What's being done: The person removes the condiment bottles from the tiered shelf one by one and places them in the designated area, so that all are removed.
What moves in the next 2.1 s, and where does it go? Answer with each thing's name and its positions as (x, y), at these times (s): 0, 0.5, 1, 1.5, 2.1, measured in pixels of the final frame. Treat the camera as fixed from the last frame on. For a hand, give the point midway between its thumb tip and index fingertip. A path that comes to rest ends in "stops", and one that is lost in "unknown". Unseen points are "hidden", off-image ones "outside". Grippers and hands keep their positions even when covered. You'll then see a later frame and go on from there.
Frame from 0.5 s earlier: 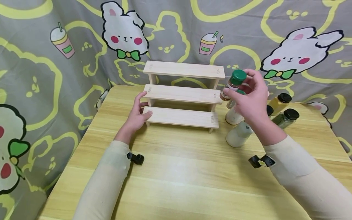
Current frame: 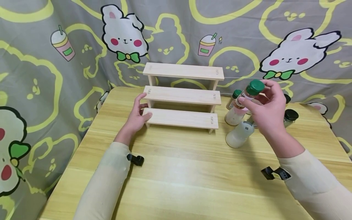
green-capped spice bottle with label: (249, 95) (265, 103) (271, 116) (268, 127) (264, 134)
right hand: (249, 90) (266, 100) (272, 113) (270, 126) (265, 133)

